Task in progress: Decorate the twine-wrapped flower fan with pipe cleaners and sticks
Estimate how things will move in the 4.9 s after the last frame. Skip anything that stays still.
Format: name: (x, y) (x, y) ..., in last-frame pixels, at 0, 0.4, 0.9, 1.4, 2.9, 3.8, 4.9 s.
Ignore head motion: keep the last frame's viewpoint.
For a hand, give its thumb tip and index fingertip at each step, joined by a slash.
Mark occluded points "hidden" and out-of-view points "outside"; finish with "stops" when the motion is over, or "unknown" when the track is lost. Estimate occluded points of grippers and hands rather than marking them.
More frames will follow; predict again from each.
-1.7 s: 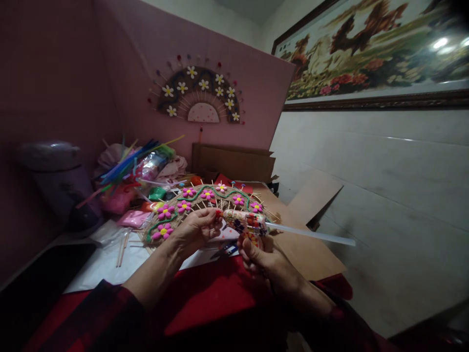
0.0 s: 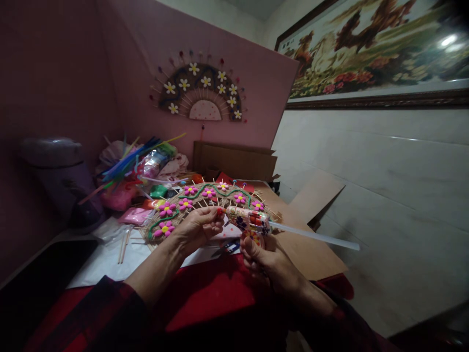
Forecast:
floral-patterned hot glue gun: (251, 222) (251, 223) (251, 222) (252, 220) (294, 227) (300, 230) (300, 230)
small red bead: (220, 211) (219, 211) (220, 211) (220, 211) (217, 211) (215, 208) (174, 163)
left hand: (223, 212)/(223, 211) (223, 211)/(223, 211) (222, 211)/(222, 212) (222, 212)/(224, 212) (219, 210)/(219, 209) (217, 209)/(215, 208) (177, 164)/(176, 163)
right hand: (242, 237)/(247, 259) (241, 241)/(239, 252) (242, 240)/(240, 253) (243, 237)/(239, 250) (300, 234)/(294, 222) (236, 201)/(238, 213) (194, 216)/(198, 212)

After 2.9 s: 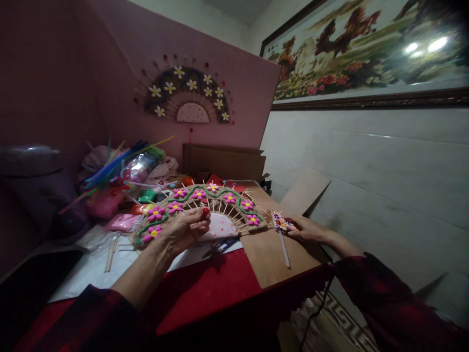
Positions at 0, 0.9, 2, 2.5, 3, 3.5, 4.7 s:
small red bead: (206, 212) (204, 210) (161, 168) (185, 167) (207, 170) (208, 175) (207, 177)
left hand: (208, 211)/(207, 211) (205, 210)/(204, 210) (164, 168)/(163, 167) (192, 165)/(186, 167) (210, 171)/(209, 171) (211, 176)/(209, 177) (209, 180)/(209, 178)
right hand: (288, 230)/(283, 219) (222, 202)/(225, 214) (183, 219)/(188, 215) (175, 234)/(186, 223) (185, 241)/(184, 225) (187, 239)/(186, 228) (186, 237)/(187, 228)

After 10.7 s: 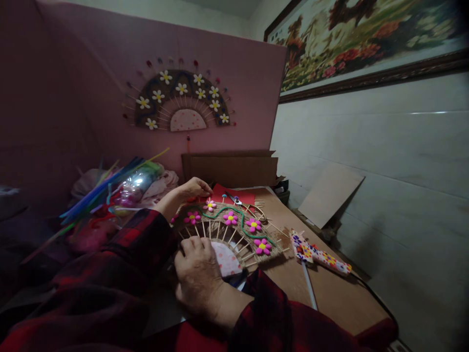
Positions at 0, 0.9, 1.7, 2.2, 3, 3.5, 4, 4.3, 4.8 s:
twine-wrapped fan with pink flowers: (212, 231) (211, 232) (212, 232) (202, 236) stops
left hand: (210, 196)/(211, 194) (210, 196)/(211, 194) (206, 180)/(206, 180) (158, 142)/(162, 147) (84, 194)/(89, 219) (123, 222)/(121, 245) (124, 225)/(120, 250) (119, 224)/(116, 250) (100, 224)/(107, 245)
right hand: (177, 281)/(180, 266) (177, 282)/(180, 265) (176, 279)/(179, 264) (167, 272)/(175, 257) (169, 275)/(180, 258) (190, 248)/(196, 246) (180, 255)/(193, 247) (181, 249)/(194, 247) (185, 246)/(196, 248)

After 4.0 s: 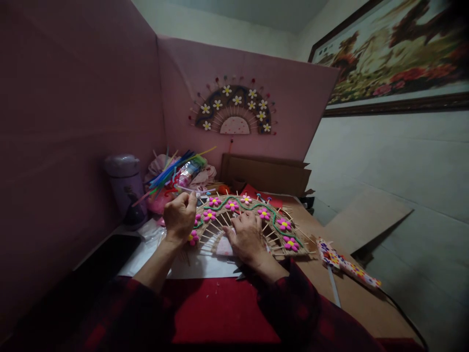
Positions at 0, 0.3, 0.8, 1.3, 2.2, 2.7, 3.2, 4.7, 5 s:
twine-wrapped fan with pink flowers: (242, 220) (242, 220) (242, 220) (247, 204) (265, 189) (259, 189) (255, 193) (250, 197) (247, 197)
small red bead: hidden hidden hidden (274, 175) (307, 167) (305, 163) (298, 166) (290, 166) (286, 166)
left hand: (195, 193)/(191, 210) (193, 192)/(189, 209) (183, 189)/(183, 205) (183, 194)/(183, 202) (203, 217)/(207, 218) (228, 221)/(235, 208) unknown
right hand: (224, 227)/(232, 226) (225, 223)/(232, 226) (228, 222)/(234, 227) (246, 207)/(249, 209) (269, 192)/(273, 191) (265, 193)/(268, 191) (259, 196)/(262, 193) (254, 200)/(257, 197) (252, 202)/(255, 201)

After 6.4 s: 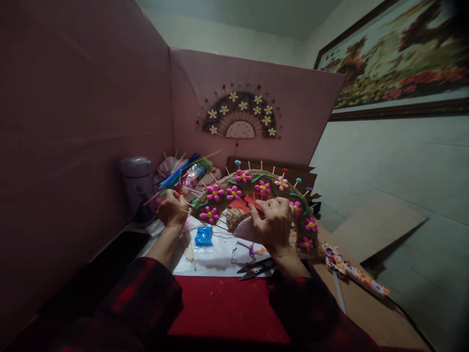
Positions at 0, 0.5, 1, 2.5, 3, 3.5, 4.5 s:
twine-wrapped fan with pink flowers: (249, 200) (246, 202) (247, 215) (246, 224) stops
small red bead: (285, 170) (281, 172) (262, 183) hidden hidden hidden hidden
left hand: (183, 196)/(178, 196) (181, 196)/(180, 195) (174, 194)/(176, 194) (173, 192)/(175, 196) (191, 179)/(190, 185) (183, 156)/(177, 156) unknown
right hand: (252, 206)/(255, 204) (250, 208)/(253, 208) (239, 216)/(244, 217) (231, 227)/(234, 227) (228, 230)/(231, 232) (221, 237)/(224, 237) (222, 236)/(225, 236)

